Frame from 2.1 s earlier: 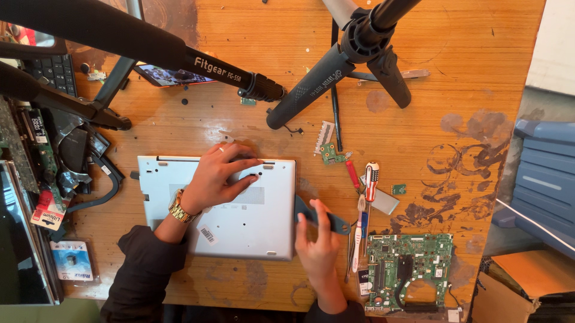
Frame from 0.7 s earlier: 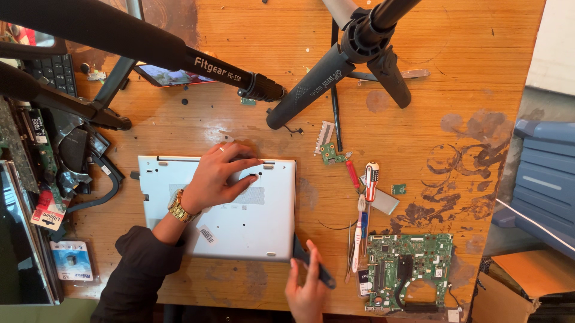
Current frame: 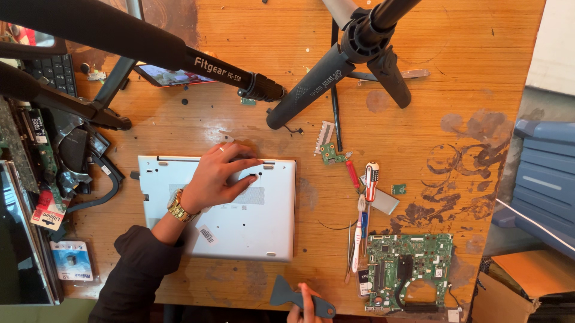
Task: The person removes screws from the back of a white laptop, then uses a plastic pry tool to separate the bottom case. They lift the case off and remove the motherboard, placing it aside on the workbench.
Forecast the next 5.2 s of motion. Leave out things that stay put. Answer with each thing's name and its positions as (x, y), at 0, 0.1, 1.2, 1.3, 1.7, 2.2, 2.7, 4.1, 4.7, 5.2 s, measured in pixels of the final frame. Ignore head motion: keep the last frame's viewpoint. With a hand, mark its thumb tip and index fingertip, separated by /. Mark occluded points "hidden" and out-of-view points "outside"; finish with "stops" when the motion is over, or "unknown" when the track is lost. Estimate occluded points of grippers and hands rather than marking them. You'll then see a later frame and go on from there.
black plastic pry tool: (301, 299) (299, 299) (248, 287) (248, 287) (239, 287) (227, 289) (231, 293) (178, 283) (169, 284) (178, 297)
left hand: (256, 180)/(261, 163) (256, 180)/(261, 163) (256, 180)/(259, 163) (256, 181)/(259, 163) (255, 180)/(260, 163) (255, 181)/(259, 163) (255, 179)/(258, 161) (180, 183)/(179, 161) stops
right hand: (298, 294)/(305, 277) (294, 297)/(299, 280) (250, 299)/(255, 293) (250, 301)/(251, 289) (239, 300)/(233, 285) (226, 309)/(226, 287) (233, 303)/(228, 289) (173, 299)/(178, 295) (161, 291)/(170, 289) (183, 299)/(186, 287)

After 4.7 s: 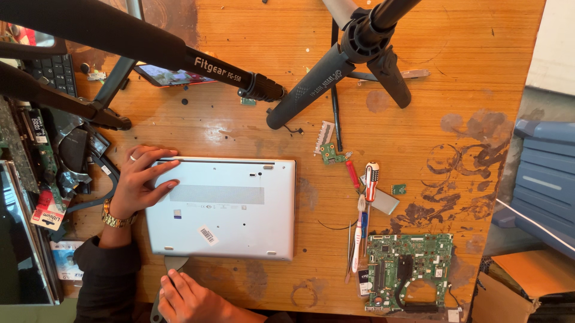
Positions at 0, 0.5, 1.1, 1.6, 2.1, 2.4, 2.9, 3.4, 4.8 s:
black plastic pry tool: (168, 285) (177, 299) (328, 268) (333, 264) stops
white laptop bottom cover: (218, 208) (218, 208) (218, 208) (218, 208) (219, 208) (219, 208) (217, 209) (210, 232) (434, 237)
left hand: (179, 184)/(178, 162) (177, 183)/(177, 162) (176, 180)/(175, 162) (175, 175)/(171, 158) (158, 167)/(149, 162) (154, 193)/(139, 188) (151, 206)/(138, 194) (112, 225)/(124, 212) (173, 225)/(166, 173)
right hand: (161, 293)/(170, 290) (182, 300)/(185, 289) (322, 269)/(333, 266) (279, 227)/(296, 210) (285, 227)/(297, 209) (289, 227)/(299, 207) (291, 227)/(297, 207) (293, 239)/(293, 233) (439, 298)/(439, 289)

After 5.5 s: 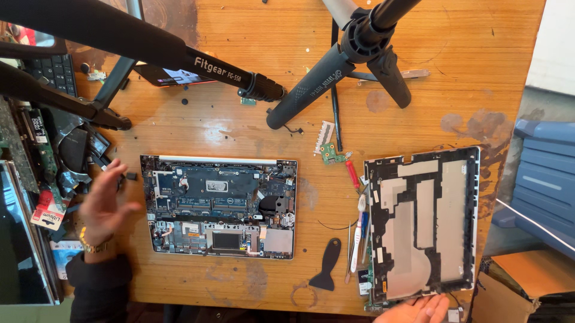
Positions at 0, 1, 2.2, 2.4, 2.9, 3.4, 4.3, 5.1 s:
white laptop body: (220, 208) (220, 208) (219, 223) stops
left hand: (141, 207)/(116, 171) (168, 214)/(165, 204) (140, 245)/(141, 201) (161, 223)/(153, 199) (190, 232)/(176, 200) (193, 239)/(180, 195) (182, 231)/(180, 198) (183, 242)/(180, 199)
right hand: (437, 304)/(441, 287) (229, 235)/(236, 221) (275, 237)/(275, 217) (280, 234)/(283, 217) (292, 211)/(295, 198) (288, 206)/(288, 198) (275, 223)/(274, 217) (249, 236)/(262, 203)

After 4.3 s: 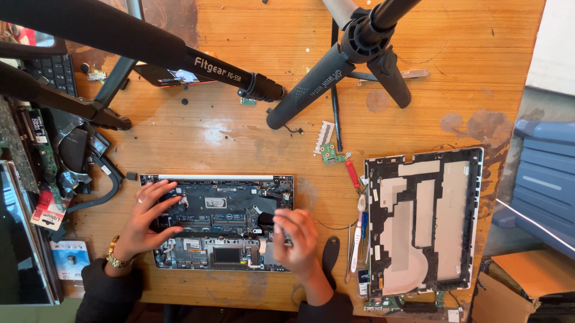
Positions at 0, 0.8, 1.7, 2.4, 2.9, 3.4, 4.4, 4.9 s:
left hand: (182, 230)/(181, 198) (184, 241)/(180, 199) (166, 241)/(165, 201) (98, 249)/(139, 203) (126, 207)/(120, 185) (137, 204)/(132, 182) (144, 202)/(138, 179) (144, 202)/(140, 178)
right hand: (276, 223)/(275, 217) (250, 236)/(263, 203) (281, 216)/(278, 195) (290, 209)/(284, 200) (277, 215)/(285, 200) (280, 213)/(287, 198) (228, 130)/(216, 92) (225, 121)/(216, 80)

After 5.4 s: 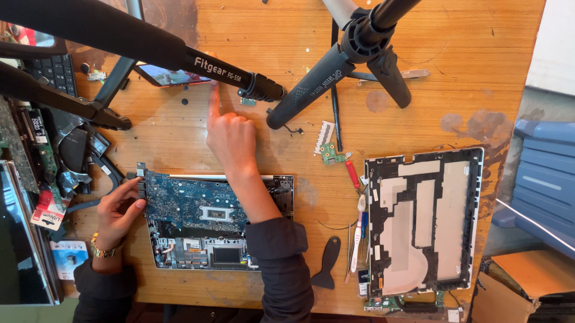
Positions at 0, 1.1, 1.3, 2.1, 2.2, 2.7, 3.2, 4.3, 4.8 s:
blue laptop motherboard: (208, 204) (208, 204) (208, 204) (206, 208) (207, 208) (206, 209) (205, 236) (207, 223) (209, 221)
left hand: (143, 201)/(139, 178) (143, 202)/(138, 178) (143, 202)/(139, 178) (137, 205)/(136, 184) (136, 206)/(131, 184) (133, 209)/(130, 190) (129, 239)/(129, 225) (134, 214)/(141, 210) (140, 213)/(146, 211)
right hand: (225, 120)/(216, 80) (225, 121)/(218, 78) (225, 120)/(223, 77) (254, 239)/(262, 200) (262, 237)/(265, 204) (265, 235)/(268, 214) (273, 240)/(278, 229) (280, 227)/(279, 228) (274, 232)/(280, 227)

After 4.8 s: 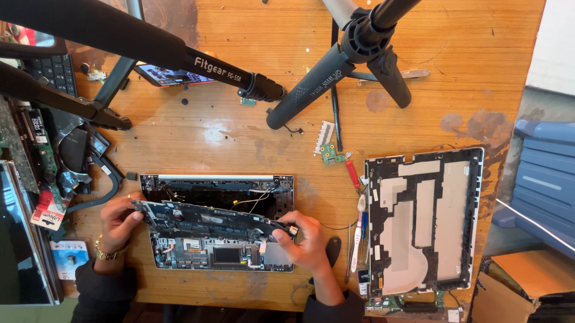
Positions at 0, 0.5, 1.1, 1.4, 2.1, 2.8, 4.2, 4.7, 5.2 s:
left hand: (140, 214)/(147, 211) (141, 213)/(147, 210) (142, 216)/(146, 213) (139, 217)/(143, 214) (138, 215)/(143, 212) (126, 208)/(130, 193) (120, 211)/(130, 199) (132, 220)/(133, 217) (132, 206)/(139, 209)
right hand: (274, 232)/(280, 228) (272, 229)/(270, 219) (272, 223)/(272, 218) (273, 226)/(269, 218) (273, 226)/(271, 214) (273, 248)/(265, 224) (267, 245)/(272, 217) (283, 228)/(292, 240) (275, 225)/(277, 229)

